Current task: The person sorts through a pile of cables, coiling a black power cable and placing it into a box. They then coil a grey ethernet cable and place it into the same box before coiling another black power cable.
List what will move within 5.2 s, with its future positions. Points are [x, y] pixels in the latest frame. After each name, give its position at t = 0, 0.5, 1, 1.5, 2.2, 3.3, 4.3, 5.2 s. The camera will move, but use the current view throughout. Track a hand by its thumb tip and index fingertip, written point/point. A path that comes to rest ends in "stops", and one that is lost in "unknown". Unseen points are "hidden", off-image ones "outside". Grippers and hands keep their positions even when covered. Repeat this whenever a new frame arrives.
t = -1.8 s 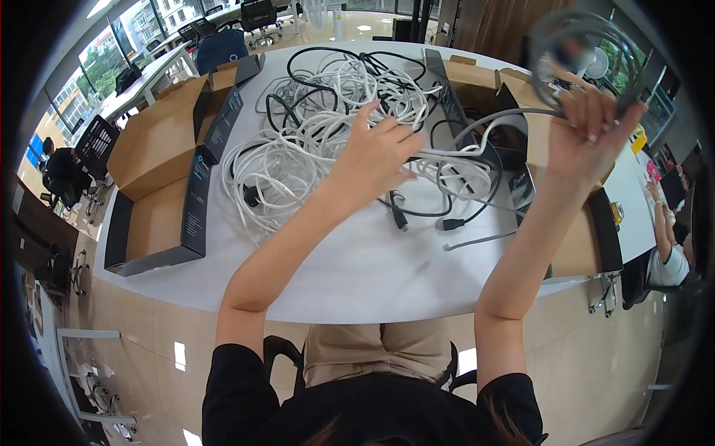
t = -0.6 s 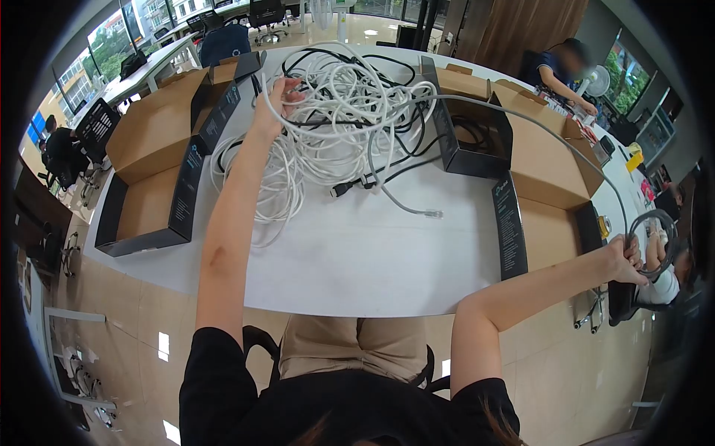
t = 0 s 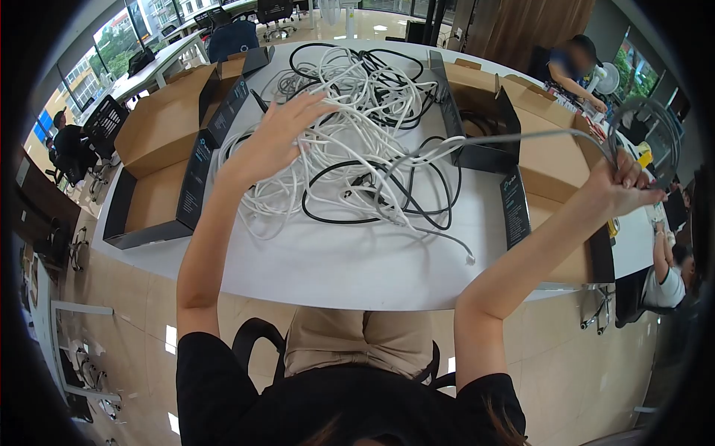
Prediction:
grey ethernet cable: [643, 143] [552, 54] [404, 50] [529, 49] [663, 175] [660, 207] [665, 252] [674, 235]
tangled white cable: [352, 151] [334, 141] stops
left hand: [309, 142]/[329, 107] [396, 122]/[405, 64] [372, 103]/[362, 13] [408, 113]/[424, 122] outside [343, 88]/[338, 77] [339, 115]/[337, 118] [303, 170]/[316, 151]
right hand: [664, 202]/[638, 185] [621, 106]/[576, 107] [484, 32]/[464, 77] [597, 86]/[554, 93] [681, 263]/[662, 241] [682, 272]/[664, 254] [671, 296]/[661, 275] [673, 291]/[661, 270]

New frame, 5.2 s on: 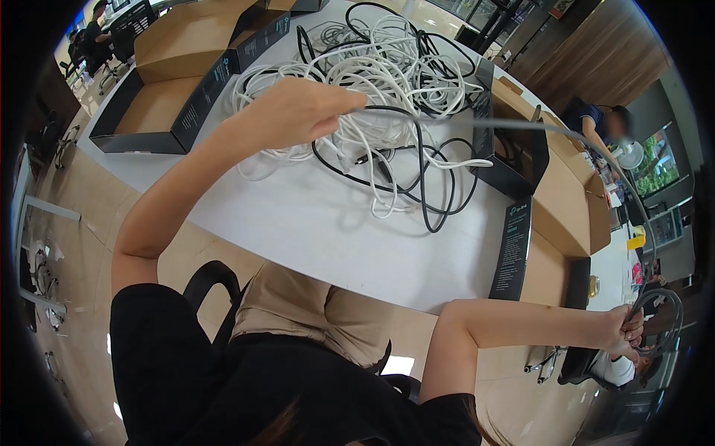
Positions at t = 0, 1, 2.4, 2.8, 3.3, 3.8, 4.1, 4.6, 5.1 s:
grey ethernet cable: [652, 319] [670, 203] outside outside outside outside outside [400, 38] [403, 68]
left hand: [333, 117]/[356, 102] [375, 223]/[366, 234] outside outside outside outside outside [414, 89]/[407, 86] [416, 156]/[421, 118]
right hand: [634, 368]/[631, 345] [678, 273]/[652, 253] [383, 52]/[385, 48] [323, 135]/[327, 93] [335, 168]/[345, 154] [343, 140]/[348, 137] [423, 133]/[423, 138] [580, 181]/[565, 188] [605, 122]/[590, 148]

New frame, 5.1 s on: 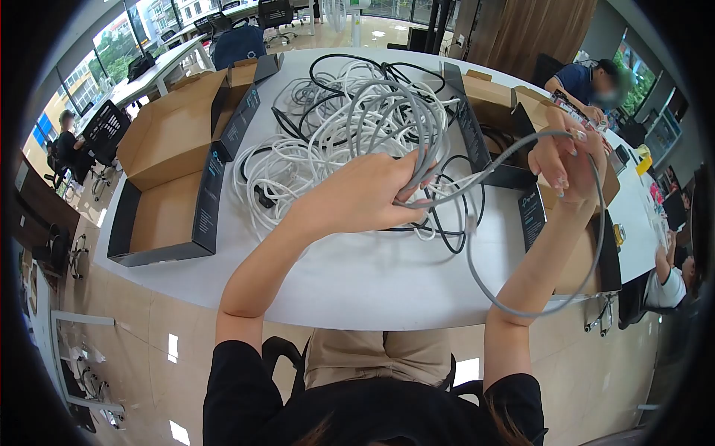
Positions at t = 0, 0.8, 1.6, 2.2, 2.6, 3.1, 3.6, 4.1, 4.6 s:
grey ethernet cable: [393, 139] [454, 190] [432, 180] [440, 227] [426, 185] [438, 163] [413, 121] [481, 103] [430, 124]
left hand: [430, 214]/[422, 175] [433, 231]/[432, 232] [304, 197]/[319, 236] [433, 195]/[447, 209] [372, 114]/[392, 167] [375, 107]/[400, 148] [345, 96]/[373, 125] [415, 157]/[361, 93] [352, 108]/[391, 88]
right hand: [581, 123]/[574, 150] [540, 103]/[484, 75] [475, 167]/[523, 54] [456, 188]/[436, 153] [467, 140]/[445, 134] [521, 80]/[478, 93] [477, 83]/[437, 86] [536, 84]/[512, 75] [473, 83]/[453, 86]

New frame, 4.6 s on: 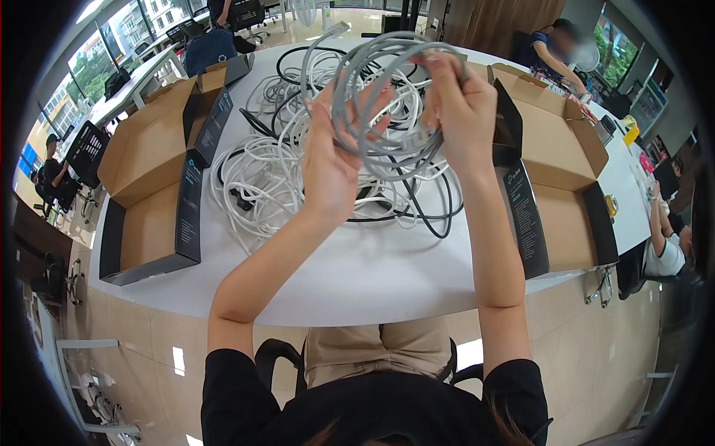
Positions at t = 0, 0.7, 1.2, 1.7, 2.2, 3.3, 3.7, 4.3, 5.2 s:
grey ethernet cable: [393, 106] [377, 222] [381, 302] [370, 293] [371, 297] [376, 298] [375, 295] [365, 286] [406, 254]
left hand: [307, 99]/[351, 73] [336, 205]/[358, 227] [354, 287]/[359, 306] [342, 272]/[352, 291] [337, 276]/[345, 298] [349, 289]/[355, 309] [344, 279]/[348, 303] [334, 270]/[347, 271] [346, 270]/[346, 240]
right hand: [436, 57]/[415, 64] [403, 202]/[395, 199] [387, 253]/[376, 239] [392, 272]/[390, 261] [386, 289]/[388, 279] [375, 293]/[370, 259] [373, 278]/[371, 263] [378, 275]/[378, 251] [445, 258]/[449, 232]

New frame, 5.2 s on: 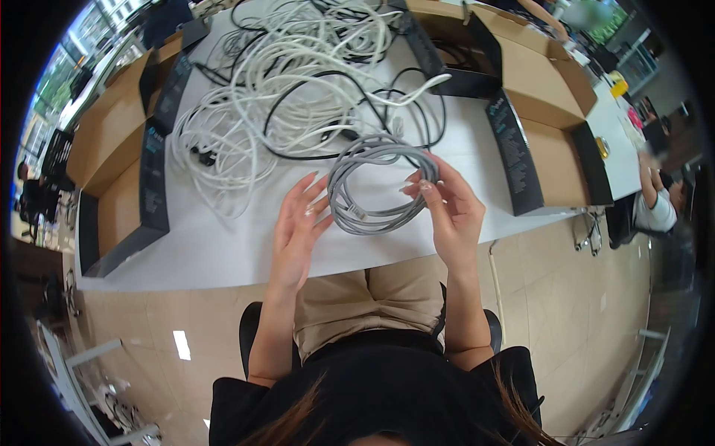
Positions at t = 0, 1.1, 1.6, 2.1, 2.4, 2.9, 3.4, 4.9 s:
grey ethernet cable: [380, 185] [536, 145] stops
black power cable: [357, 115] [357, 115] [357, 115] [357, 115] [357, 115] [357, 115] [357, 115] [424, 100]
left hand: [311, 209]/[310, 177] outside unknown
right hand: [425, 185]/[427, 155] [545, 147]/[561, 127] [579, 135]/[585, 108] unknown

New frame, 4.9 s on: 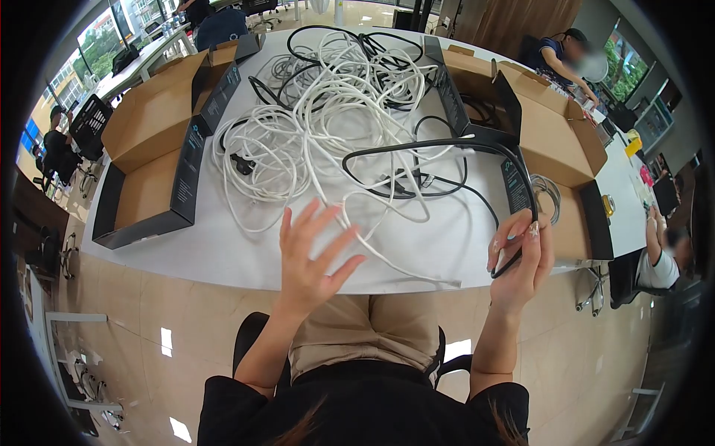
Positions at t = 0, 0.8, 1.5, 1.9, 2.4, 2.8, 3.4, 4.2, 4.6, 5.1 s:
black power cable: [447, 151] [405, 202] [384, 254] [369, 234] [394, 217] [380, 220] [196, 185] [119, 219] [117, 220] [99, 271]
tangled white cable: [352, 132] [352, 132] [352, 132] [352, 132] [352, 132] [352, 132] [352, 132] [326, 133] [338, 133] [338, 133]
left hand: [362, 261]/[359, 227] [347, 252]/[343, 230] [342, 235]/[358, 229] [356, 246]/[368, 259] [386, 233]/[397, 239] [374, 248]/[386, 235] [161, 222]/[178, 241] [108, 251]/[122, 267] [108, 246]/[123, 264] [101, 322]/[115, 321]
right hand: [535, 228]/[515, 232] [460, 199]/[463, 183] [500, 217]/[492, 206] [427, 234]/[415, 227] [453, 199]/[451, 196] [402, 211]/[405, 202] [351, 166]/[339, 142] [329, 152]/[320, 130] [443, 121]/[408, 121] [364, 171]/[360, 164]

